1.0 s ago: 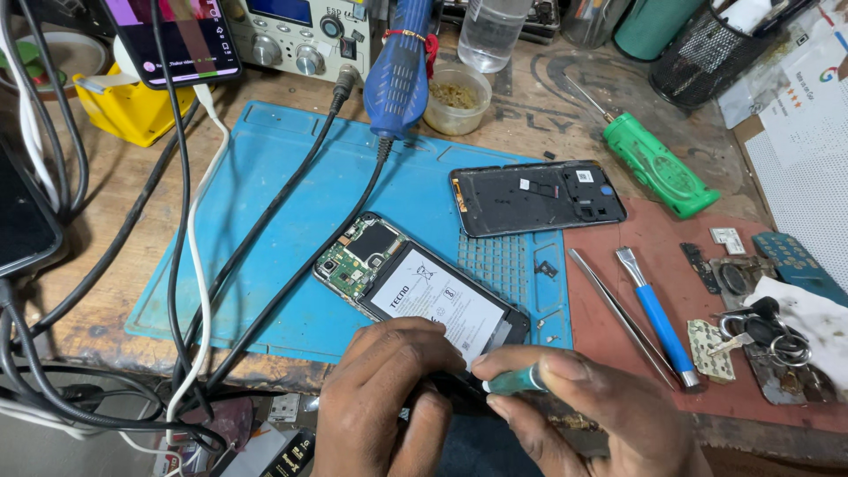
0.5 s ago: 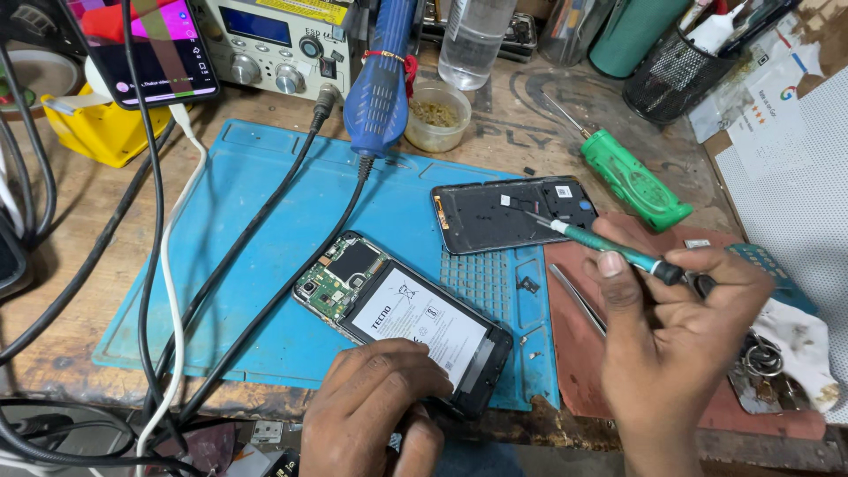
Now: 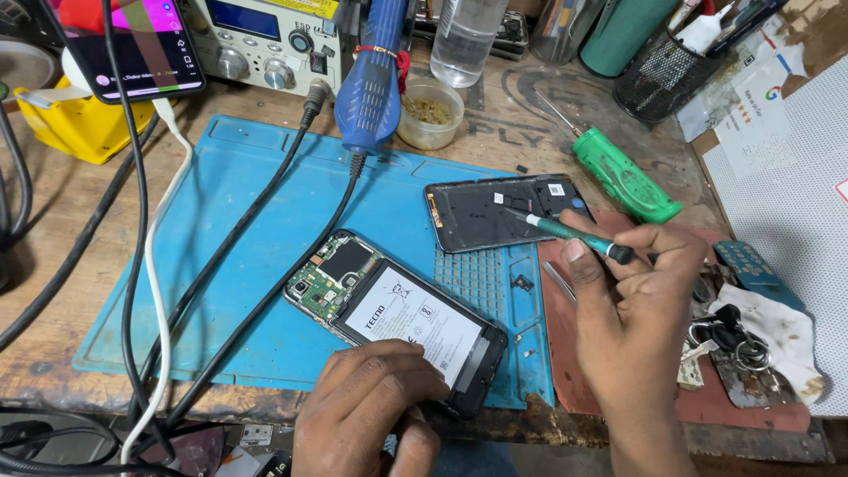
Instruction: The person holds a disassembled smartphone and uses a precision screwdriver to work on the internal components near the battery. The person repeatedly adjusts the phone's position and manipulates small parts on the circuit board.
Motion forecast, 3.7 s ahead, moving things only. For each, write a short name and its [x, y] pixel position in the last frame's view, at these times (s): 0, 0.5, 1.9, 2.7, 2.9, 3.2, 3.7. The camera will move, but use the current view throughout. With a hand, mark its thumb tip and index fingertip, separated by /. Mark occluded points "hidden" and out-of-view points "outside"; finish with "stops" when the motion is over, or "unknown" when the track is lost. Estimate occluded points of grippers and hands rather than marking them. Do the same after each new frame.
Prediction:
teal precision screwdriver: [570, 235] [586, 240] [551, 331] [635, 300] [638, 298] [673, 296] [621, 313]
left hand: [416, 418]/[428, 390] [418, 410]/[428, 384] [449, 379]/[437, 365] [468, 399]/[442, 378] [470, 403]/[443, 382] [470, 402]/[444, 385] [512, 360]/[500, 332]
right hand: [578, 252]/[624, 241] [590, 260]/[645, 247] [573, 332]/[659, 295] [604, 314]/[753, 290] [611, 311]/[759, 288] [638, 304]/[799, 294] [607, 326]/[737, 265]

